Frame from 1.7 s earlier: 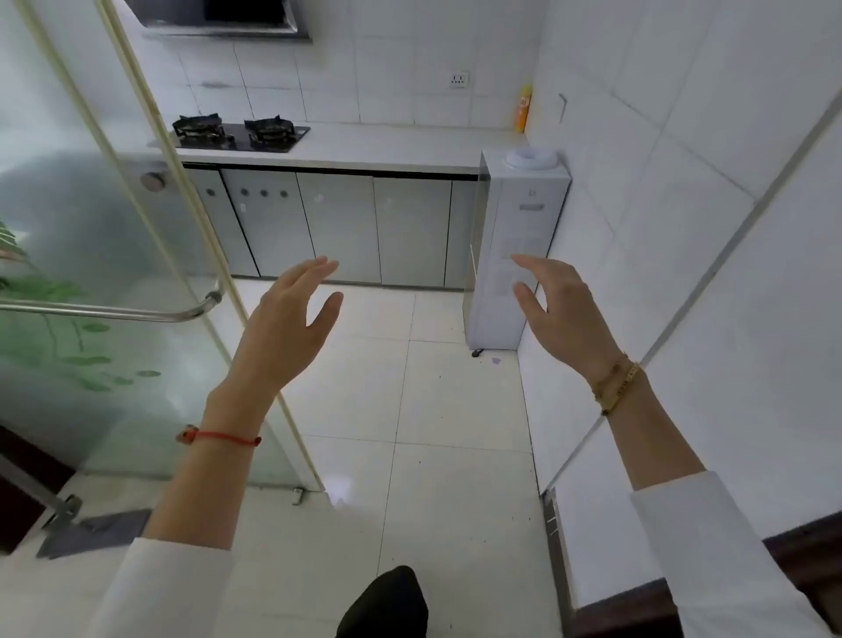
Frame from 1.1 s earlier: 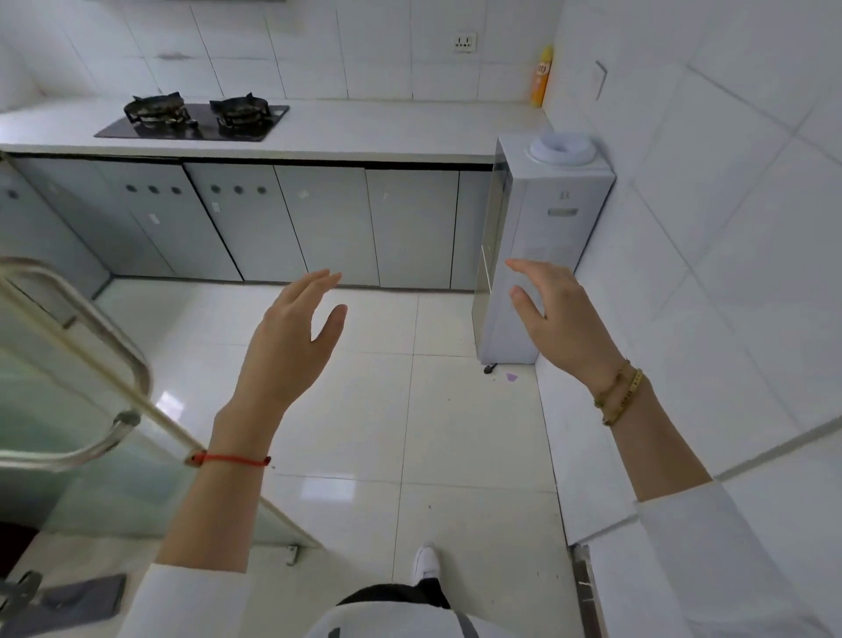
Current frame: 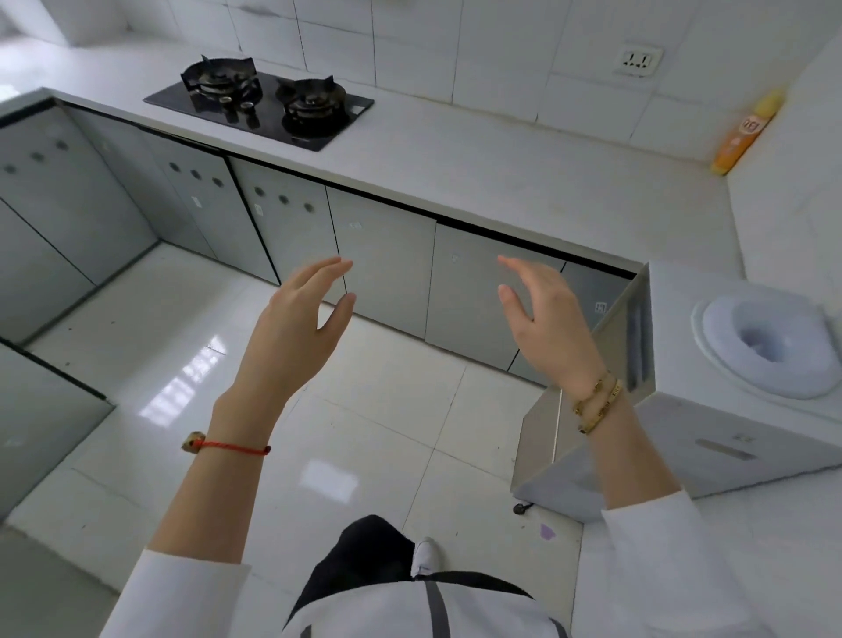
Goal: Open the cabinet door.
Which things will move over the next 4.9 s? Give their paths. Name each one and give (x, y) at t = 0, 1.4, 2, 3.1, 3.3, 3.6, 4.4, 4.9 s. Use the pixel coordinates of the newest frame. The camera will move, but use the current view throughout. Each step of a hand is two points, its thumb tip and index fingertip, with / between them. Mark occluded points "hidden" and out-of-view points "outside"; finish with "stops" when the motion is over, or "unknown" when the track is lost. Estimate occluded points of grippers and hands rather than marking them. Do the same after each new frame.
grey cabinet door with black frame: (385, 264) (385, 264) (385, 264) (385, 264) (384, 255) (380, 254) (373, 266) (359, 285)
left hand: (349, 297)/(348, 264) (368, 138)/(369, 130) (381, 213)/(381, 206) (409, 228)/(412, 222) (417, 221)/(419, 213) (419, 217)/(421, 210) (402, 255)/(393, 238) (371, 280)/(356, 259)
right hand: (505, 286)/(502, 259) (447, 141)/(445, 132) (440, 215)/(439, 205) (434, 234)/(436, 220) (434, 231)/(436, 217) (434, 230)/(436, 216) (413, 249)/(410, 234) (371, 268)/(366, 251)

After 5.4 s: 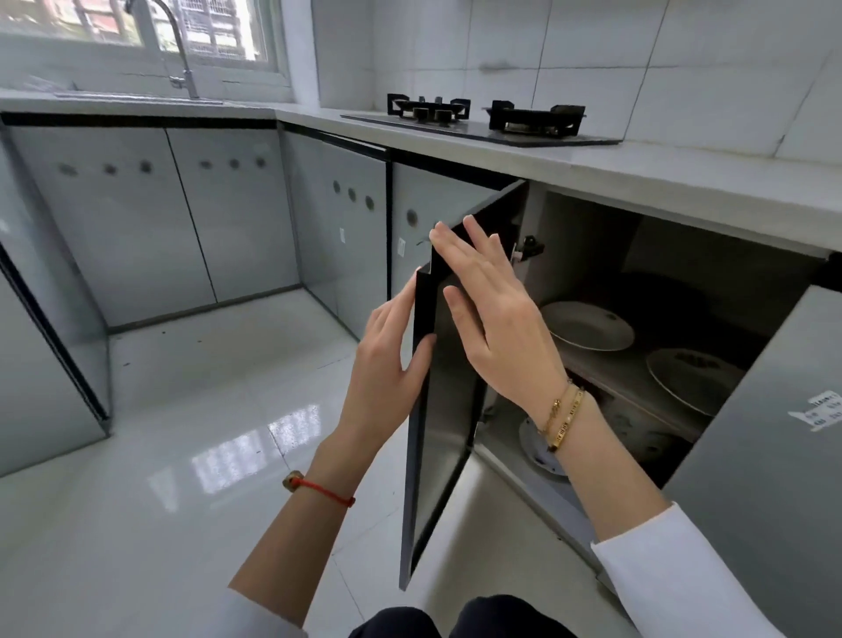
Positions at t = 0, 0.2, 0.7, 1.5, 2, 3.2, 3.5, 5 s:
grey cabinet door with black frame: (454, 381) (439, 373) (423, 354) (421, 352) (421, 339) stops
grey cabinet door with black frame: (763, 467) (763, 467) (763, 467) (763, 467) (763, 467) outside outside outside
left hand: (429, 335)/(414, 273) (384, 319)/(371, 258) (323, 295)/(315, 238) (321, 287)/(303, 234) (466, 315)/(465, 275) (787, 326)/(792, 305) (781, 340)/(790, 321) unknown
right hand: (450, 284)/(444, 230) (403, 270)/(395, 218) (341, 246)/(331, 196) (346, 239)/(343, 189) (524, 280)/(531, 233) (825, 318)/outside (833, 332)/outside unknown

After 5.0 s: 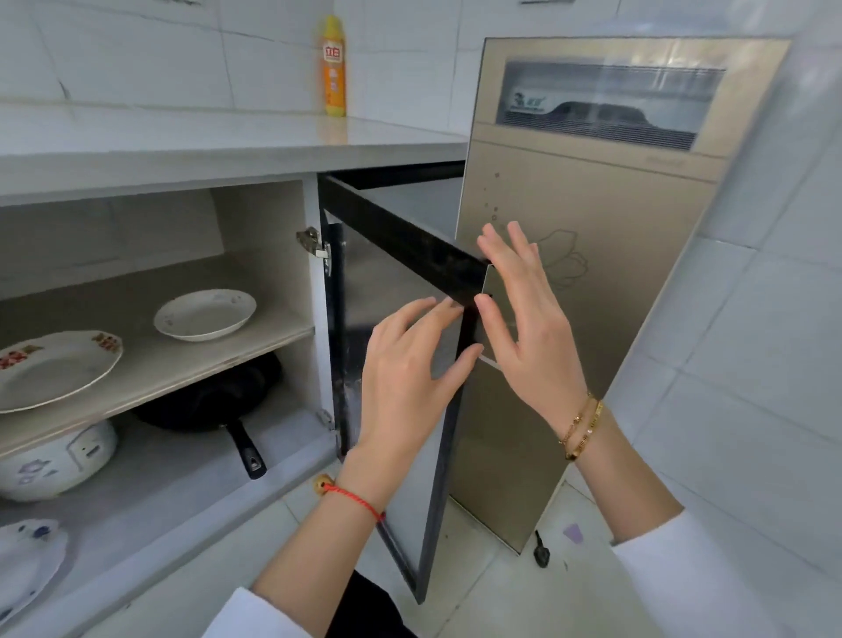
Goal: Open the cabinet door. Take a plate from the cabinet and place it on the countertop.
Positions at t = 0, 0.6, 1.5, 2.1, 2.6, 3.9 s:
grey cabinet door with black frame: (395, 375) (415, 367) (425, 386) stops
left hand: (474, 344)/(454, 305) (522, 336)/(501, 274) (407, 320)/(388, 265) (2, 417)/outside outside outside
right hand: (484, 289)/(489, 236) (548, 264)/(559, 216) (449, 258)/(450, 205) (172, 333)/(159, 294) (19, 384)/outside outside

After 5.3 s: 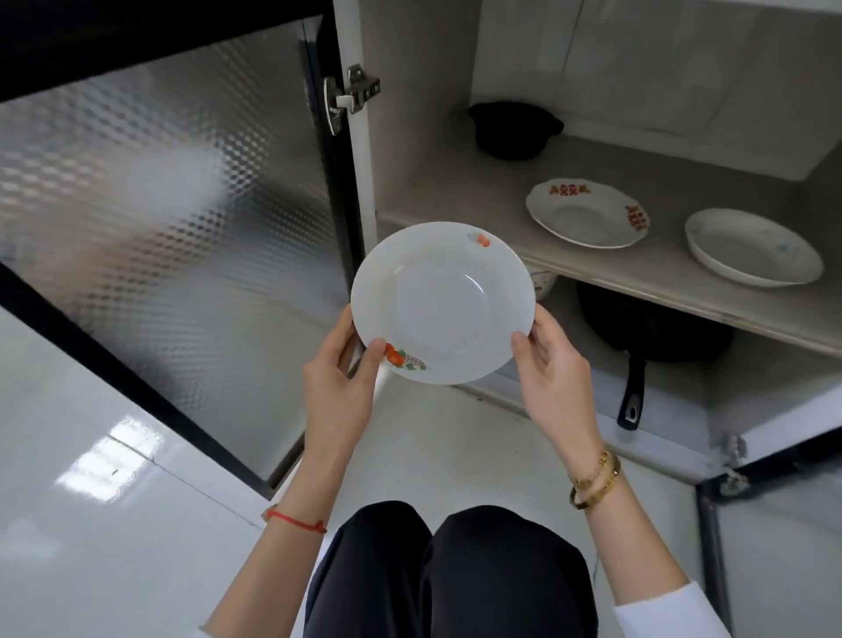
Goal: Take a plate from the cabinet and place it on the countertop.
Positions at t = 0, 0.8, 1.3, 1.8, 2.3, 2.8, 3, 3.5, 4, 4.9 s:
round white plate with orange flowers: (442, 303) (437, 82) hidden hidden outside outside outside outside outside outside
left hand: (383, 340)/(363, 298) (322, 174)/(281, 112) unknown
right hand: (516, 332)/(518, 294) (579, 141)/(582, 96) unknown

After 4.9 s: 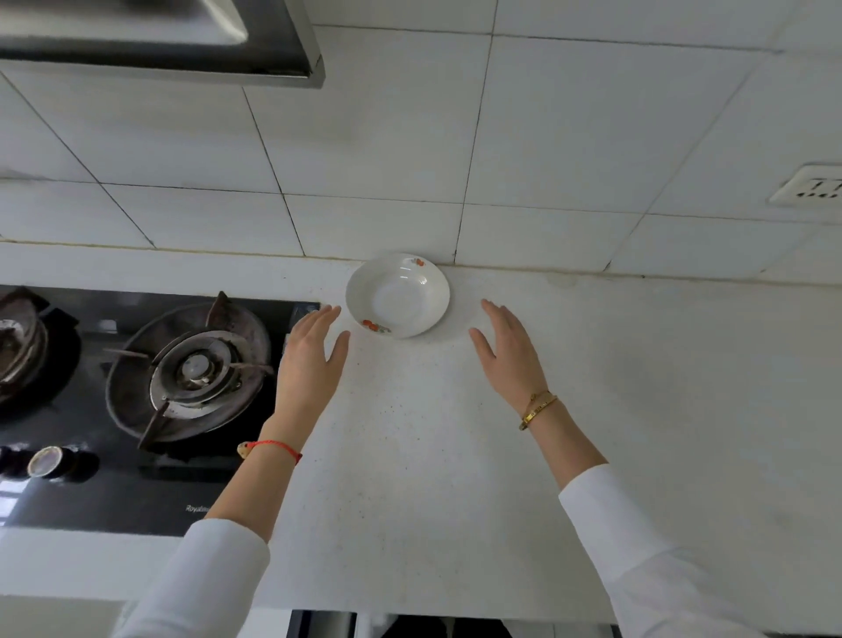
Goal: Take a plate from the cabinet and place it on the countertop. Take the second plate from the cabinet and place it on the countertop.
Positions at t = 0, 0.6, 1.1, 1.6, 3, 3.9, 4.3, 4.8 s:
scalloped white plate with red patterns: hidden hidden (519, 563) (519, 563) (519, 563) (493, 494) (493, 506) (495, 564)
left hand: (345, 334)/(336, 308) (412, 544)/(407, 495) outside outside (452, 599)/(451, 583) (460, 499)/(450, 498) (459, 513)/(453, 513) (457, 572)/(454, 556)
right hand: (476, 328)/(487, 301) (603, 529)/(603, 470) outside outside (544, 594)/(547, 569) (528, 497)/(526, 492) (530, 508)/(526, 504) (533, 567)/(529, 554)

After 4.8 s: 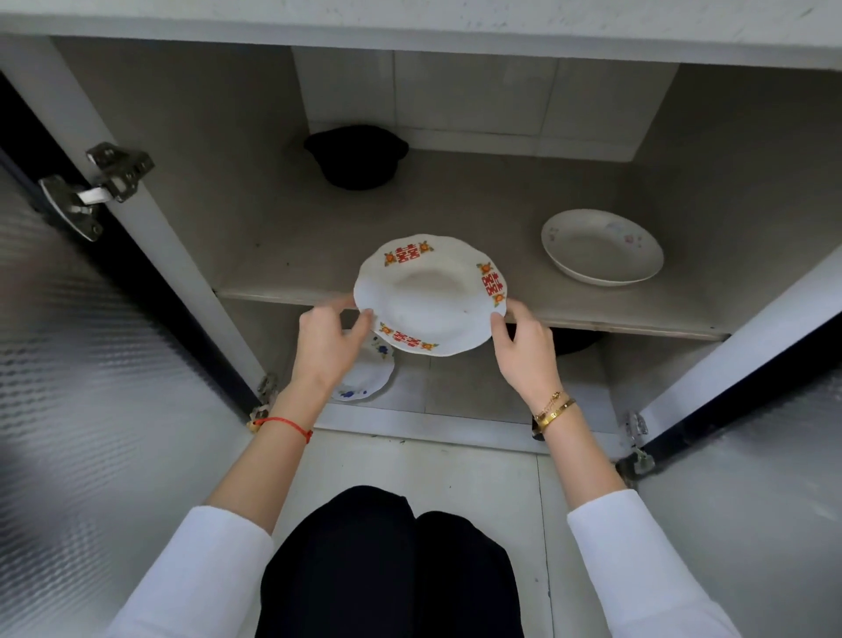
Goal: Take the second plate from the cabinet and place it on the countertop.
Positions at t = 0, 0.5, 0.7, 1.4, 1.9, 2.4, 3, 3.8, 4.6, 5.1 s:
scalloped white plate with red patterns: (430, 295) (403, 333) (387, 331) (205, 228) hidden hidden hidden outside outside outside
left hand: (366, 309)/(368, 300) (338, 357)/(330, 337) (324, 359)/(317, 341) (62, 378)/(83, 335) unknown
right hand: (497, 314)/(493, 308) (476, 355)/(469, 336) (464, 355)/(457, 336) (446, 365)/(445, 324) unknown

